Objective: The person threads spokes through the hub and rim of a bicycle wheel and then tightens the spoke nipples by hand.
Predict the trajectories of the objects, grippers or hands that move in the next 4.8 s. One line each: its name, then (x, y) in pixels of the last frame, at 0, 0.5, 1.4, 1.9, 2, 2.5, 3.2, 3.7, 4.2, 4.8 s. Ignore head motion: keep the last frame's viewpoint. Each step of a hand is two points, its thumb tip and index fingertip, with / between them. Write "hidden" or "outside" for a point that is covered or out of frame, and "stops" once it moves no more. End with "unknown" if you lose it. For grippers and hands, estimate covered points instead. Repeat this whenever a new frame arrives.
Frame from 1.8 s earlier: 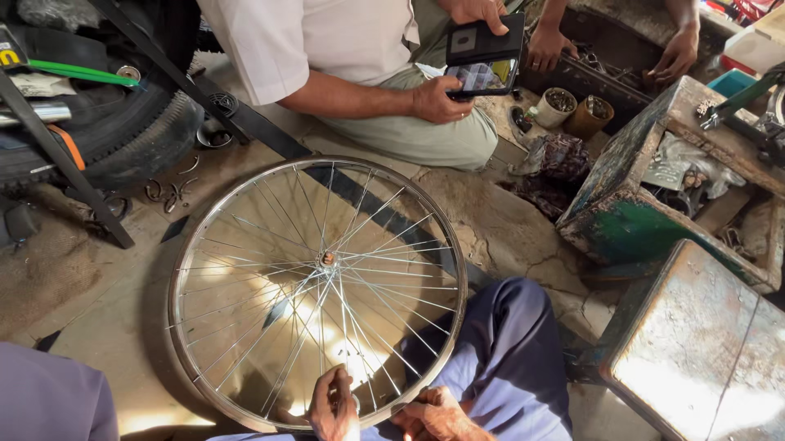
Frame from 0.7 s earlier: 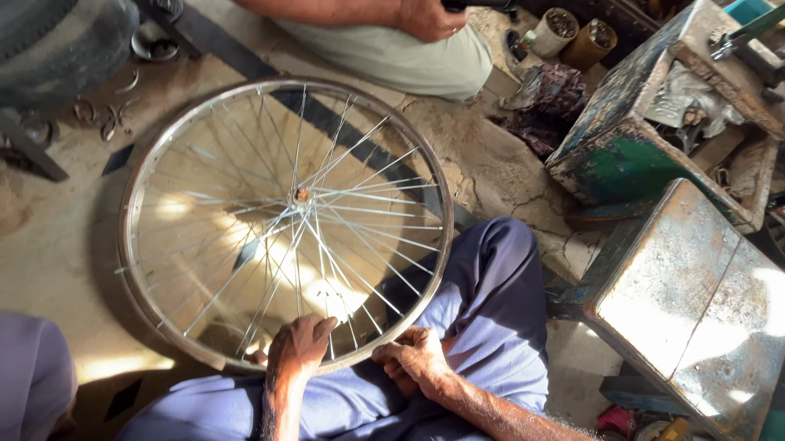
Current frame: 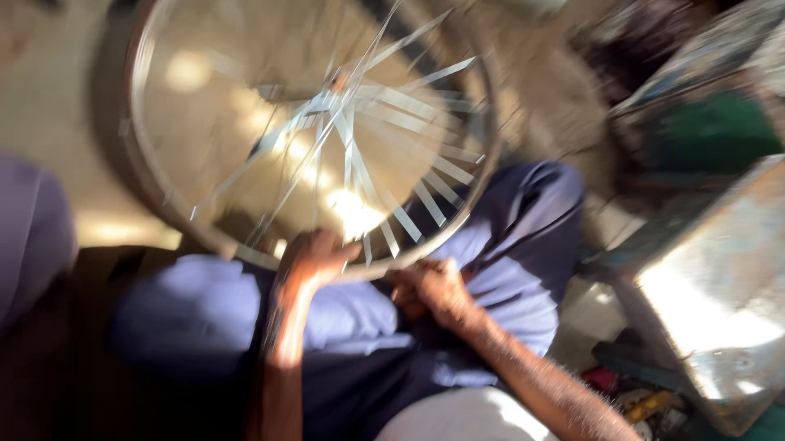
spoked metal bicycle wheel: (316, 108) (314, 133) (317, 116) (317, 121) (318, 121) (317, 127) (319, 122) (323, 124) (309, 139) (289, 139)
left hand: (357, 249)/(334, 257) (351, 254)/(340, 257) (353, 262)/(341, 263) (352, 259)/(341, 263) (352, 258)/(342, 264) (352, 259)/(345, 260) (356, 252)/(345, 261) (342, 264)/(341, 266) (317, 236)/(317, 240) (308, 227)/(303, 231)
right hand: (396, 272)/(395, 275) (399, 275)/(395, 278) (397, 274)/(396, 275) (397, 276)/(400, 278) (396, 277)/(400, 278) (398, 275)/(400, 277) (401, 273)/(402, 275) (405, 286)/(403, 288) (362, 261)/(361, 255) (333, 259)/(340, 244)

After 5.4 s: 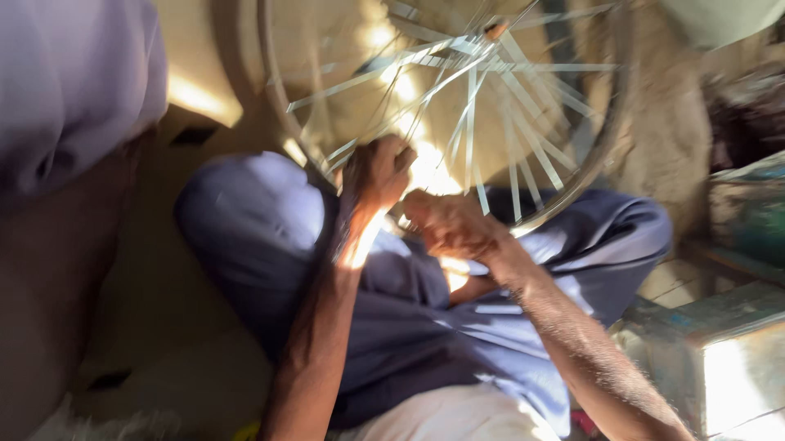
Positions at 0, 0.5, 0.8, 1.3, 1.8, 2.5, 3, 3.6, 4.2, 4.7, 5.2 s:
spoked metal bicycle wheel: (451, 54) (455, 76) (458, 76) (468, 72) (466, 70) (472, 67) (463, 49) (455, 53) (460, 50) (459, 58) (451, 53)
left hand: (412, 153)/(404, 152) (424, 160)/(417, 159) (428, 166)/(421, 163) (430, 166)/(424, 164) (432, 165)/(424, 162) (437, 166)/(430, 162) (424, 163)/(416, 158) (424, 208)/(415, 207) (424, 211)/(422, 207) (414, 216)/(428, 197) (388, 129)/(379, 115)
right hand: (425, 237)/(410, 219) (418, 229)/(405, 212) (426, 241)/(401, 216) (413, 231)/(399, 212) (421, 232)/(403, 203) (423, 234)/(404, 202) (432, 214)/(407, 212) (433, 246)/(431, 261) (424, 243)/(424, 250) (422, 252)/(420, 260) (419, 227)/(397, 210)

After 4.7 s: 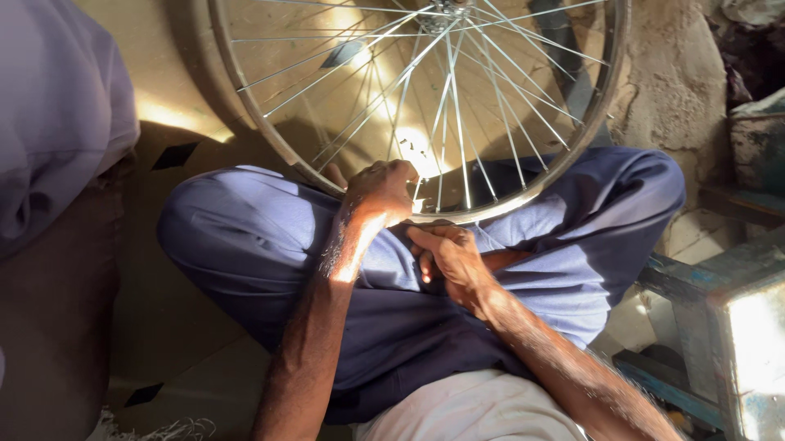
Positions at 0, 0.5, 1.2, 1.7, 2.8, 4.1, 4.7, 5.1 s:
spoked metal bicycle wheel: (424, 27) (410, 22) (398, 23) (401, 21) (403, 22) (414, 4) (425, 10) (416, 19)
left hand: (401, 197)/(414, 177) (358, 111)/(348, 98) (364, 111)/(356, 100) (370, 112)/(362, 104) (372, 115)/(365, 105) (413, 189)/(399, 186) (411, 192)/(417, 164) (388, 196)/(404, 180)
right hand: (414, 232)/(413, 241) (406, 207)/(381, 192) (401, 207)/(378, 194) (392, 207)/(381, 194) (388, 213)/(387, 195) (414, 217)/(419, 221) (412, 218)/(415, 225) (404, 215)/(412, 220)

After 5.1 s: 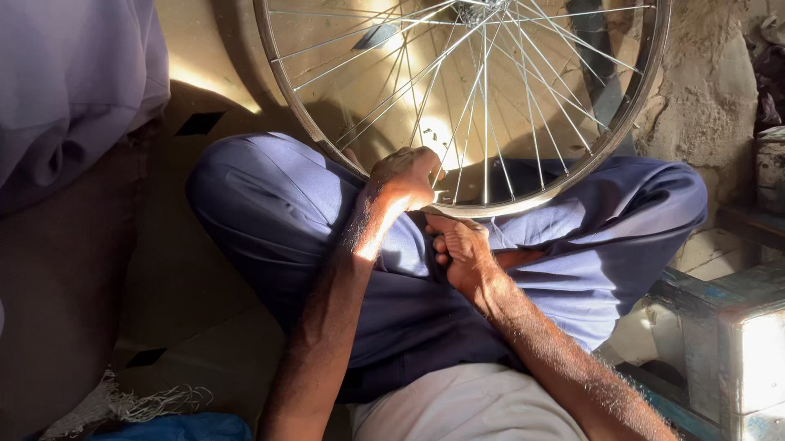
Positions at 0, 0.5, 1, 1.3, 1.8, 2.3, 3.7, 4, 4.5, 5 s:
spoked metal bicycle wheel: (464, 20) (450, 13) (465, 12) (473, 10) (465, 19) (465, 16) (470, 13) (462, 15) (460, 12) (475, 8)
left hand: (416, 193)/(433, 179) (438, 174)/(431, 185) (415, 192)/(409, 188) (413, 198)/(413, 191) (424, 202)/(420, 199) (421, 198)/(415, 197) (432, 196)/(429, 190) (431, 195)/(425, 190) (428, 198)/(426, 188) (417, 199)/(417, 190)
right hand: (429, 213)/(436, 219) (425, 212)/(431, 222) (427, 208)/(431, 218) (445, 208)/(440, 212) (449, 209)/(449, 210) (447, 213)/(445, 215) (449, 211)/(443, 215) (446, 205)/(442, 209) (443, 210)/(442, 213) (447, 216)/(442, 212)

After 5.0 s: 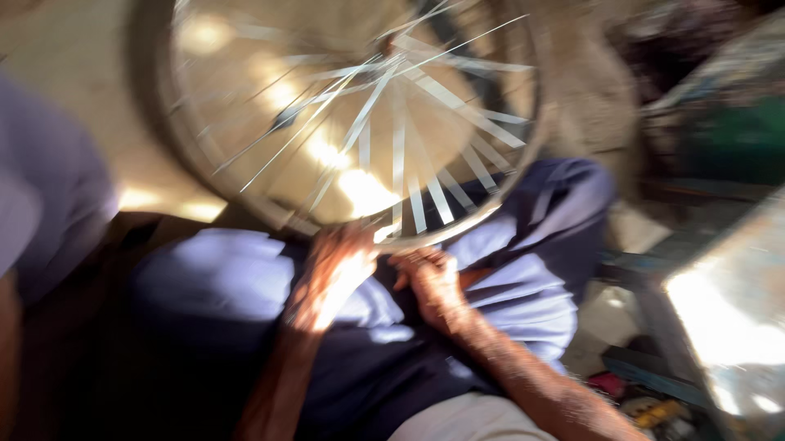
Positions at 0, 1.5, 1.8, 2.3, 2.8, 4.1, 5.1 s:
spoked metal bicycle wheel: (358, 74) (370, 73) (359, 78) (364, 69) (365, 77) (357, 92) (363, 74)
left hand: (367, 249)/(365, 242) (368, 227)/(346, 210) (326, 225)/(314, 213) (375, 172)/(355, 173) (376, 175)/(355, 181) (342, 241)/(325, 243) (365, 212)/(336, 193)
right hand: (401, 256)/(395, 254) (422, 188)/(423, 171) (409, 204)/(404, 195) (411, 223)/(409, 213) (408, 227)/(409, 217) (372, 222)/(369, 222) (410, 198)/(410, 193)

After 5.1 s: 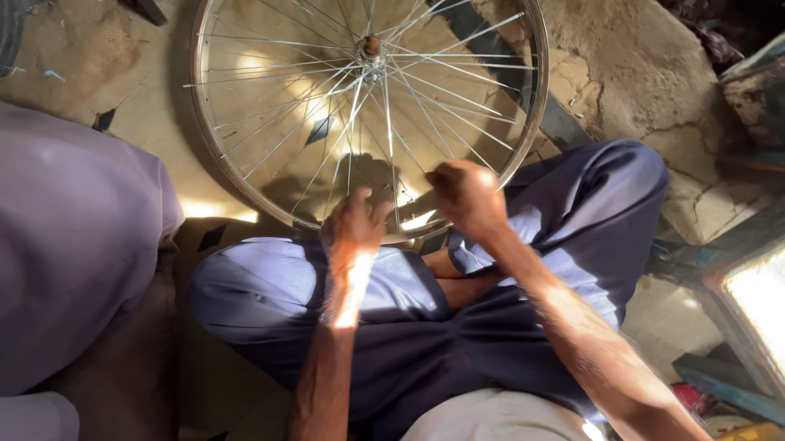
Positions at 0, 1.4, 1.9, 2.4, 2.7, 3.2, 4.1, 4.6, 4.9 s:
spoked metal bicycle wheel: (369, 67) (361, 67) (352, 61) (356, 64) (362, 60) (362, 66) (362, 72) (359, 73) (342, 68)
left hand: (390, 205)/(362, 190) (289, 166)/(282, 172) (292, 161)/(288, 162) (294, 166)/(290, 169) (354, 202)/(336, 180) (447, 229)/(444, 220) (444, 227)/(439, 211) (429, 231)/(434, 217) (455, 232)/(453, 227)
right hand: (435, 186)/(435, 181) (457, 65)/(453, 39) (423, 42)/(422, 49) (471, 43)/(466, 44) (482, 49)/(463, 40) (480, 59)/(471, 57) (436, 183)/(460, 110) (438, 143)/(450, 142) (423, 134)/(431, 106)

